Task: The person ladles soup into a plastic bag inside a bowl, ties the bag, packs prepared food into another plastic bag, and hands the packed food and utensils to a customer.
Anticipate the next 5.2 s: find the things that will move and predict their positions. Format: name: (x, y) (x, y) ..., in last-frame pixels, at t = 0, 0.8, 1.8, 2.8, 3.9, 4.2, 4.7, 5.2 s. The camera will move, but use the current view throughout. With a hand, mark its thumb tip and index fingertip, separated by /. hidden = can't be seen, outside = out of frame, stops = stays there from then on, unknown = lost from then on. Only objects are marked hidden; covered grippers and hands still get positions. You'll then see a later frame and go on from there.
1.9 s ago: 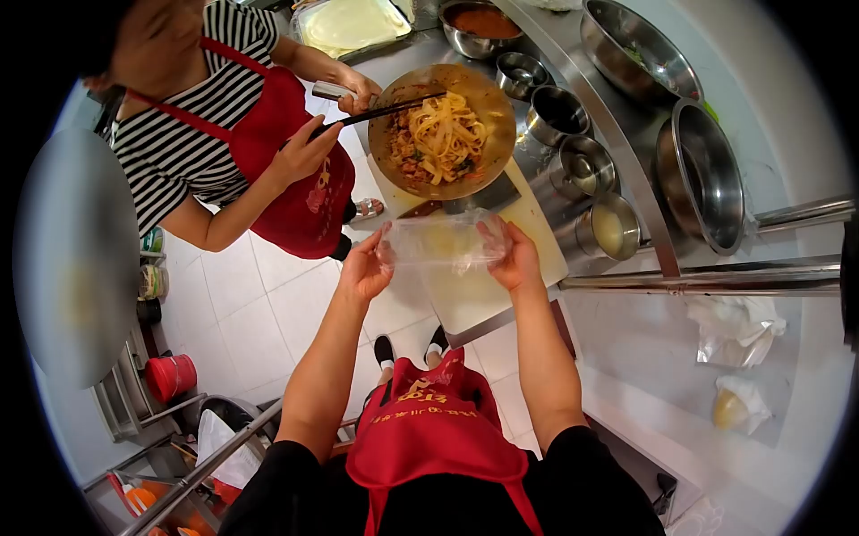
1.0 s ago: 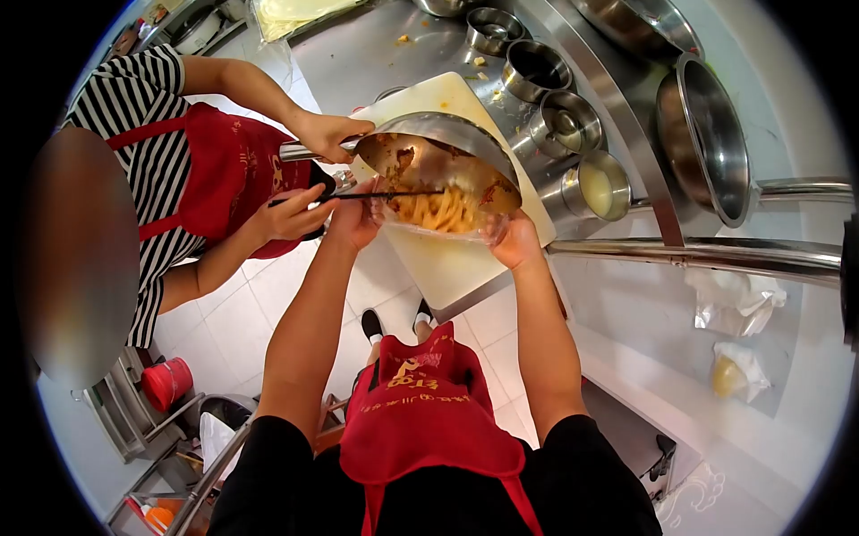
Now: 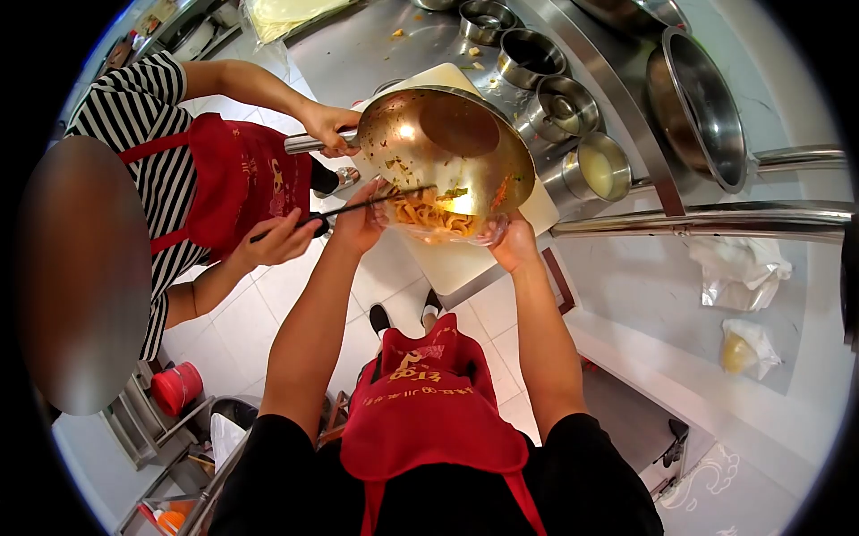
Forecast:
clear plastic bag of noodles: (436, 224) (437, 220) (436, 219) (470, 241) (470, 234) (473, 231) (464, 237) (455, 229)
left hand: (373, 183)/(381, 183) (375, 186)/(380, 190) (366, 198)/(375, 203) (471, 231)/(466, 227) (450, 224)/(444, 237) (485, 226)/(478, 214) (471, 238)/(465, 239) (442, 208)/(439, 207)
right hand: (509, 198)/(493, 202) (514, 201)/(495, 192) (504, 214)/(499, 220) (484, 216)/(483, 216) (501, 227)/(493, 232) (472, 231)/(473, 234) (481, 232)/(483, 230) (483, 249)/(492, 241)

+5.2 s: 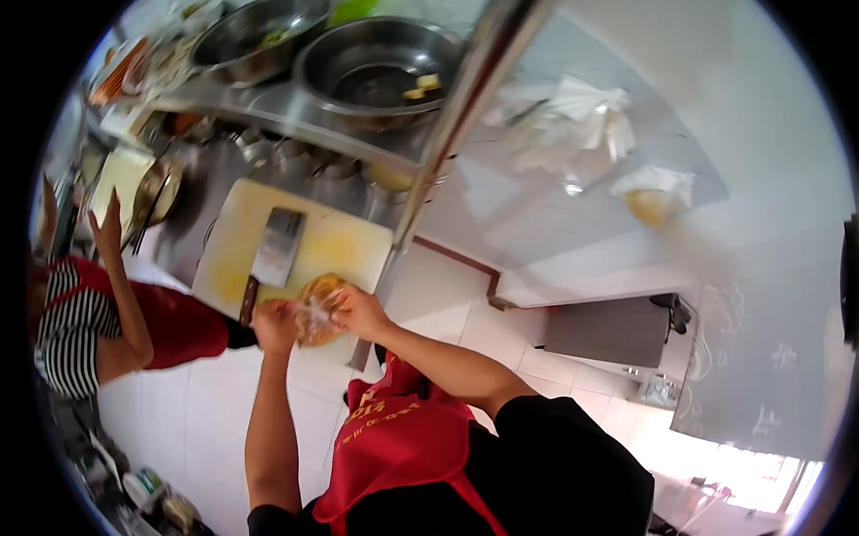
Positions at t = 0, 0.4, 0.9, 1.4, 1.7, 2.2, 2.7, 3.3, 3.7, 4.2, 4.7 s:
clear plastic carrier bag: hidden (560, 156) (533, 190) (347, 400) (300, 454) (311, 493) (341, 463) (352, 419) (305, 398) (359, 416) (362, 396)
left hand: (288, 307)/(286, 307) (311, 346)/(300, 329) (344, 367)/(342, 351) (356, 409)/(358, 394) (312, 466)/(302, 425) (318, 502)/(294, 457) (332, 476)/(326, 450) (360, 455)/(345, 442) (280, 404)/(280, 405) (345, 412)/(348, 415) (282, 405)/(289, 415)
right hand: (342, 312)/(344, 300) (546, 159)/(544, 157) (495, 216)/(501, 219) (447, 389)/(440, 382) (353, 454)/(320, 450) (335, 474)/(323, 472) (377, 447)/(371, 451) (366, 431)/(373, 433) (435, 369)/(448, 376) (349, 414)/(365, 408) (433, 383)/(442, 383)

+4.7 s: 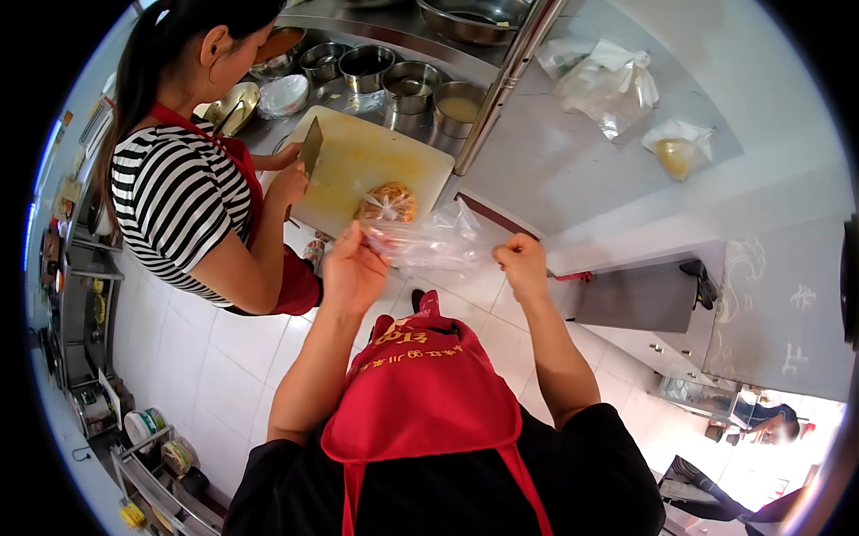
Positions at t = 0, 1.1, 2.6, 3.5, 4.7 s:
clear plastic bag of noodles: (388, 206) (388, 206) (413, 222) (404, 218) (526, 228)
clear plastic carrier bag: (432, 241) (398, 278) (403, 208) (401, 201) (571, 214)
left hand: (357, 226)/(363, 233) (340, 285)/(333, 282) (382, 230)/(382, 242) (385, 237)/(368, 238) (561, 191)/(555, 179)
right hand: (493, 255)/(501, 255) (437, 230)/(428, 227) (415, 191)/(419, 190) (423, 172)/(431, 151) (691, 141)/(690, 145)

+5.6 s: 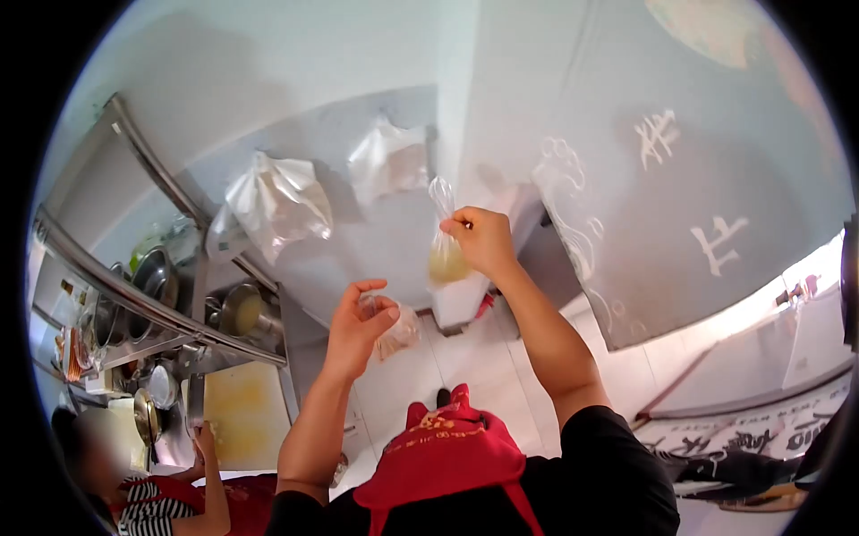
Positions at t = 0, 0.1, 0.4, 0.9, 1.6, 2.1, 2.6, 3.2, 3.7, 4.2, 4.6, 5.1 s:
clear plastic bag of noodles: (395, 331) (449, 339) (552, 351) (675, 287) (734, 247) (740, 219) (744, 197) (760, 214) (773, 230) stops
clear plastic carrier bag: (392, 326) (423, 311) (555, 342) (700, 313) (735, 246) (755, 237) (745, 196) (755, 198) (774, 229) (778, 239) (776, 228) (774, 229)
tied plastic bag of yellow soup: (448, 259) (471, 284) (591, 353) (704, 333) (744, 272) (756, 243) (748, 205) (755, 205) (771, 234) (770, 250) (767, 239) (769, 248)
wrapped disposable chopsticks: hidden hidden hidden hidden hidden hidden (709, 194) (737, 185) (785, 236) (787, 242) (781, 226) (782, 226)
left hand: (397, 314)/(385, 286) (453, 322)/(440, 294) (591, 339)/(580, 310) (718, 315)/(714, 304) (755, 255)/(754, 256) (764, 226)/(760, 225) (757, 198)/(749, 196) (766, 190)/(756, 187) (786, 215)/(780, 213) (793, 239)/(789, 232) (789, 237)/(787, 232) (763, 231)/(762, 230)
right hand: (447, 225)/(454, 225) (487, 275)/(492, 271) (599, 339)/(601, 337) (710, 332)/(711, 331) (751, 268)/(753, 269) (753, 224)/(751, 227) (711, 199)/(709, 199) (740, 188)/(740, 188) (789, 242)/(788, 240) (790, 244)/(788, 243) (787, 237)/(785, 236) (788, 234)/(786, 234)

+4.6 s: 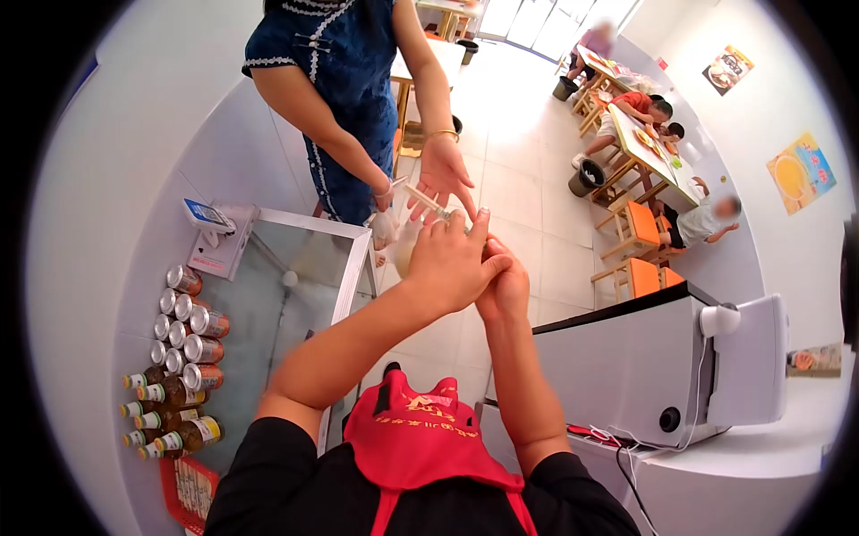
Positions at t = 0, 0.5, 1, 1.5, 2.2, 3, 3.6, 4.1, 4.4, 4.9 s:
clear plastic bag of noodles: (389, 306) (424, 192) (484, 130) (484, 130) hidden hidden hidden hidden hidden hidden
clear plastic carrier bag: (405, 245) (427, 185) (488, 125) (488, 125) hidden hidden hidden hidden hidden hidden
tied plastic bag of yellow soup: (416, 255) (459, 215) (534, 122) (534, 122) hidden hidden hidden hidden hidden hidden
wrapped disposable chopsticks: (432, 205) (457, 141) (516, 71) hidden hidden hidden hidden hidden hidden hidden
left hand: (504, 266)/(484, 218) (355, 332)/(354, 321) (376, 349)/(372, 335) (397, 529)/(399, 520) outside outside unknown
right hand: (494, 242)/(483, 234) (502, 160)/(494, 158) (528, 216)/(522, 217) (427, 460)/(427, 461) outside outside unknown

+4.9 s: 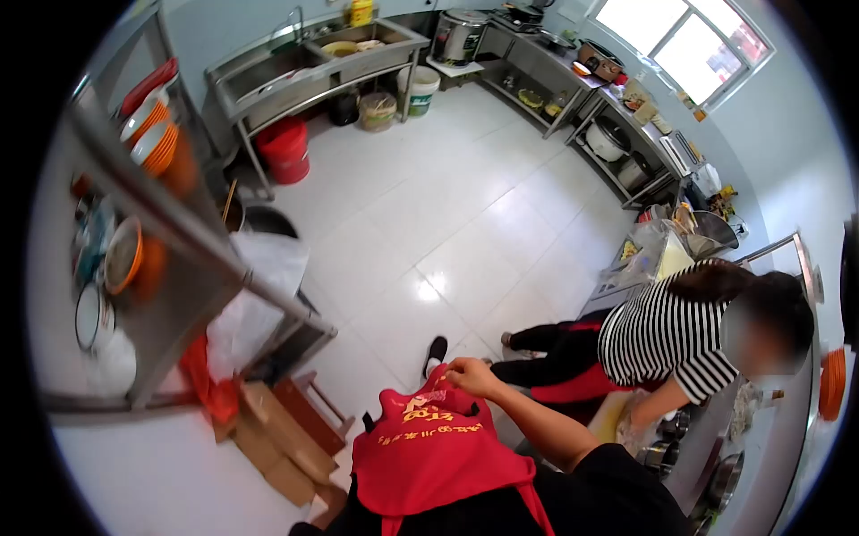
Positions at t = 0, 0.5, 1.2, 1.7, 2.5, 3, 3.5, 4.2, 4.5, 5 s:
large round metal pot lid: (557, 43) (557, 43) (557, 43) (557, 43) (555, 39) (577, 29) (627, 34) (604, 53) stops
left hand: (323, 445)/(310, 445) (367, 281)/(362, 280) (449, 106)/(451, 107) (533, 80)/(532, 81) (556, 42)/(554, 44) (574, 24)/(573, 26) (604, 29)/(607, 35) (582, 42)/(581, 44) stops
right hand: (449, 375)/(447, 373) (499, 212)/(497, 214) (547, 220)/(552, 222) (587, 157)/(587, 159) (615, 96)/(615, 97) (589, 38)/(586, 40) (629, 33)/(626, 33) (610, 44)/(612, 43) stops

